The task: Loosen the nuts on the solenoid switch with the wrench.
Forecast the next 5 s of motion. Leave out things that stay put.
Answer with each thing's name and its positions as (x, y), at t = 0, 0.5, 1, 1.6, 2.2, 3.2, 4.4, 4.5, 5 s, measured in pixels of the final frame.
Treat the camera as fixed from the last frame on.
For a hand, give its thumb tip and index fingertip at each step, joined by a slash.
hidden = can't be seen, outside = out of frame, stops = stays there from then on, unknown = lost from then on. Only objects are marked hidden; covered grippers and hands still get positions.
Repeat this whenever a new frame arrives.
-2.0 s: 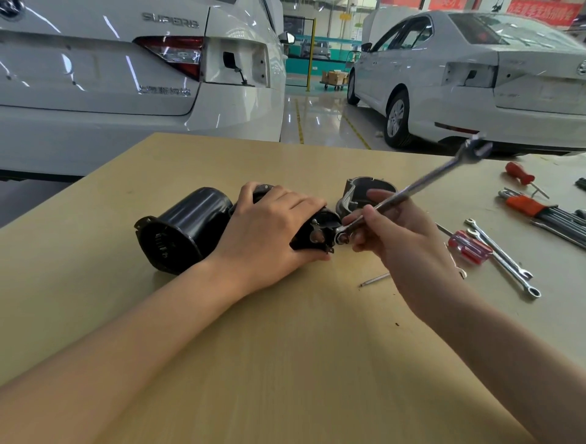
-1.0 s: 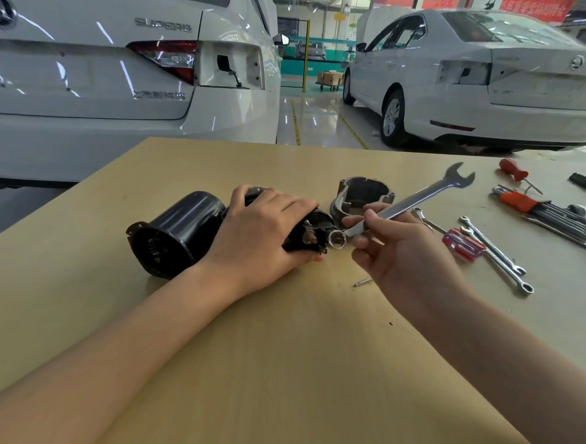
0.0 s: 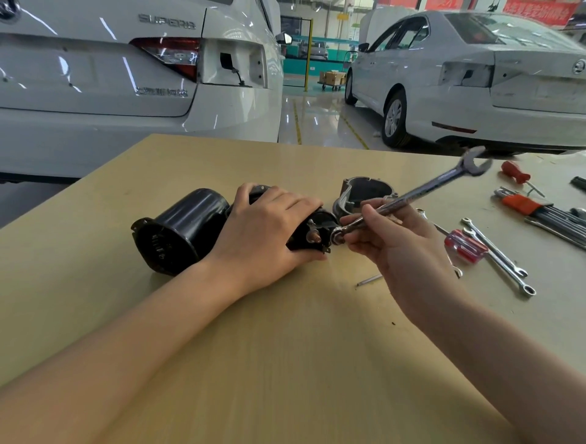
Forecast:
large silver combination wrench: (408, 197) (340, 153) (401, 170) (407, 215) (329, 162) (409, 214) (376, 153) (382, 147) (404, 212)
left hand: (330, 254)/(318, 205) (326, 254)/(316, 205) (330, 253)/(319, 201) (329, 255)/(318, 204) (325, 252)/(311, 215) (329, 254)/(318, 206) stops
right hand: (363, 205)/(359, 202) (325, 202)/(314, 190) (375, 183)/(359, 187) (372, 213)/(369, 210) (321, 207)/(311, 181) (381, 206)/(372, 210) (353, 183)/(335, 176) (363, 173)/(340, 168) (385, 206)/(374, 212)

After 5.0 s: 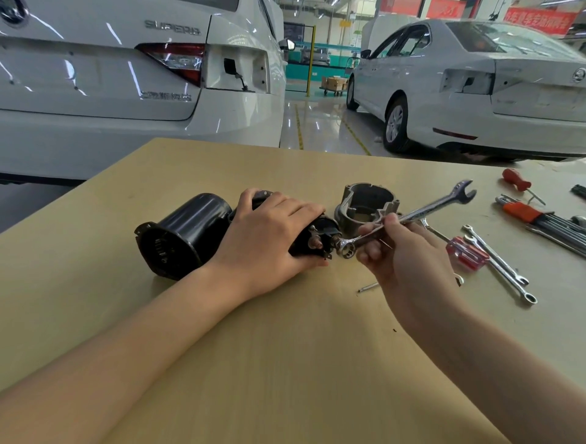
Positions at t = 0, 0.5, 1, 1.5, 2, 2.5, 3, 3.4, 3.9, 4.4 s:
large silver combination wrench: (406, 220) (410, 204) (364, 164) (317, 171) (267, 297) (273, 308) (307, 239) (403, 223) (409, 219) (332, 165)
left hand: (332, 261)/(321, 208) (330, 260)/(321, 208) (328, 260)/(321, 209) (325, 256)/(311, 221) (307, 240)/(319, 214) (315, 243)/(320, 215) (328, 249)/(320, 211) (330, 262)/(319, 215) (330, 261)/(319, 213) (326, 260)/(312, 220)
right hand: (387, 214)/(376, 220) (382, 202)/(369, 212) (338, 197)/(326, 181) (318, 207)/(304, 184) (305, 260)/(292, 261) (309, 280)/(283, 281) (318, 254)/(308, 251) (387, 216)/(381, 223) (388, 211)/(379, 215) (323, 202)/(310, 183)

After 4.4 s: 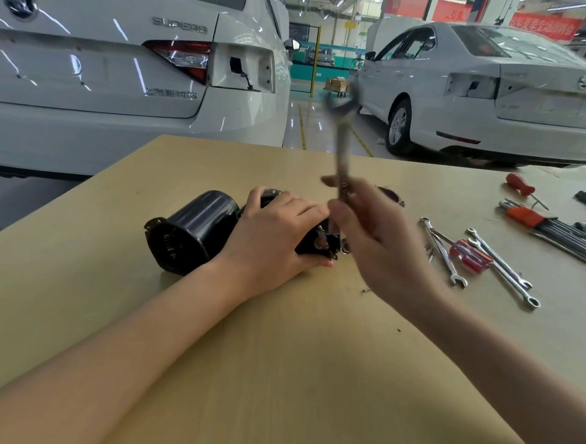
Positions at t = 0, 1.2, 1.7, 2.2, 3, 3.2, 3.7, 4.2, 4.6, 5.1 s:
large silver combination wrench: (342, 165) (300, 251) (418, 225) (423, 194) (343, 164) (326, 174) (303, 192) (274, 298) (428, 180) (426, 220)
left hand: (333, 259)/(319, 220) (332, 245)/(326, 213) (338, 261)/(327, 214) (339, 262)/(329, 214) (333, 260)/(321, 217) (330, 256)/(313, 224) (330, 249)/(310, 230) (316, 237)/(329, 214) (338, 261)/(327, 212) (340, 260)/(329, 210)
right hand: (333, 202)/(320, 182) (321, 256)/(309, 252) (407, 211)/(393, 216) (395, 193)/(385, 203) (332, 192)/(315, 190) (322, 202)/(315, 208) (311, 214)/(306, 217) (292, 272)/(304, 273) (391, 196)/(390, 211) (411, 205)/(397, 211)

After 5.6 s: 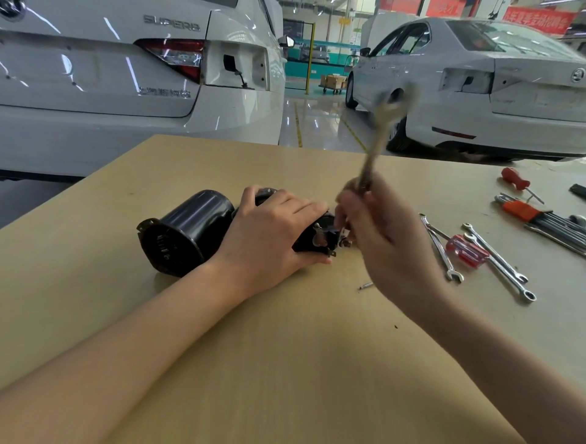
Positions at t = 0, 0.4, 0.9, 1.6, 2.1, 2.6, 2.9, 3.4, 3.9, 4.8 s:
large silver combination wrench: (369, 165) (360, 162) (369, 158) (268, 267) (266, 287) (273, 299) (410, 180) (421, 214) (419, 178) (426, 182)
left hand: (332, 259)/(319, 211) (330, 261)/(322, 208) (329, 263)/(324, 211) (317, 235)/(325, 210) (314, 230)/(325, 212) (318, 234)/(325, 213) (338, 258)/(320, 216) (336, 258)/(319, 210) stops
right hand: (339, 193)/(340, 207) (337, 187)/(325, 203) (346, 177)/(339, 205) (286, 257)/(298, 257) (289, 271)/(286, 267) (295, 279)/(305, 287) (372, 206)/(368, 223) (411, 199)/(401, 212) (394, 178)/(381, 193) (399, 181)/(393, 201)

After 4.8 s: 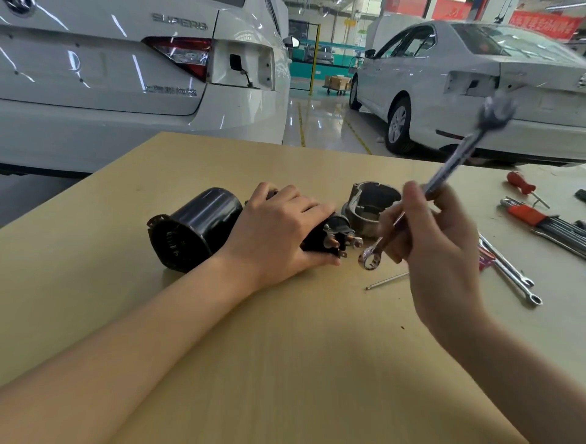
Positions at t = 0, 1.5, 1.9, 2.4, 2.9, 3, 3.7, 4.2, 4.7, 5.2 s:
large silver combination wrench: (436, 183) (328, 183) (283, 281) (425, 220) (432, 214) (430, 215) (281, 264) (429, 180) (428, 208) (422, 174)
left hand: (340, 260)/(325, 211) (338, 246)/(315, 220) (330, 234)/(326, 210) (343, 258)/(328, 211) (342, 258)/(327, 209) (342, 258)/(327, 211) (329, 226)/(327, 206) (339, 260)/(323, 215) (342, 256)/(328, 211) (339, 261)/(327, 211)
right hand: (409, 182)/(403, 201) (326, 213)/(332, 217) (306, 261)/(303, 253) (413, 202)/(406, 215) (414, 199)/(404, 209) (413, 198)/(403, 211) (300, 255)/(306, 248) (394, 184)/(394, 203) (411, 195)/(396, 204) (388, 182)/(386, 192)

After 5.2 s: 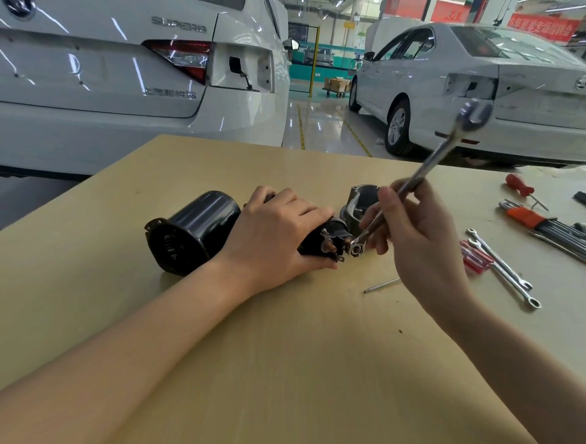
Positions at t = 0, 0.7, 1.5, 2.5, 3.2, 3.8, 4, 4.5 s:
large silver combination wrench: (418, 178) (289, 256) (423, 215) (379, 166) (289, 273) (422, 184) (435, 209) (430, 208)
left hand: (336, 264)/(325, 214) (333, 243)/(322, 218) (340, 261)/(325, 214) (337, 262)/(322, 214) (328, 242)/(325, 215) (338, 262)/(322, 216) stops
right hand: (385, 186)/(382, 195) (322, 246)/(312, 237) (402, 202)/(387, 209) (351, 193)/(340, 180) (310, 256)/(314, 255) (388, 197)/(385, 214) (416, 200)/(405, 211) (406, 201)/(397, 212)

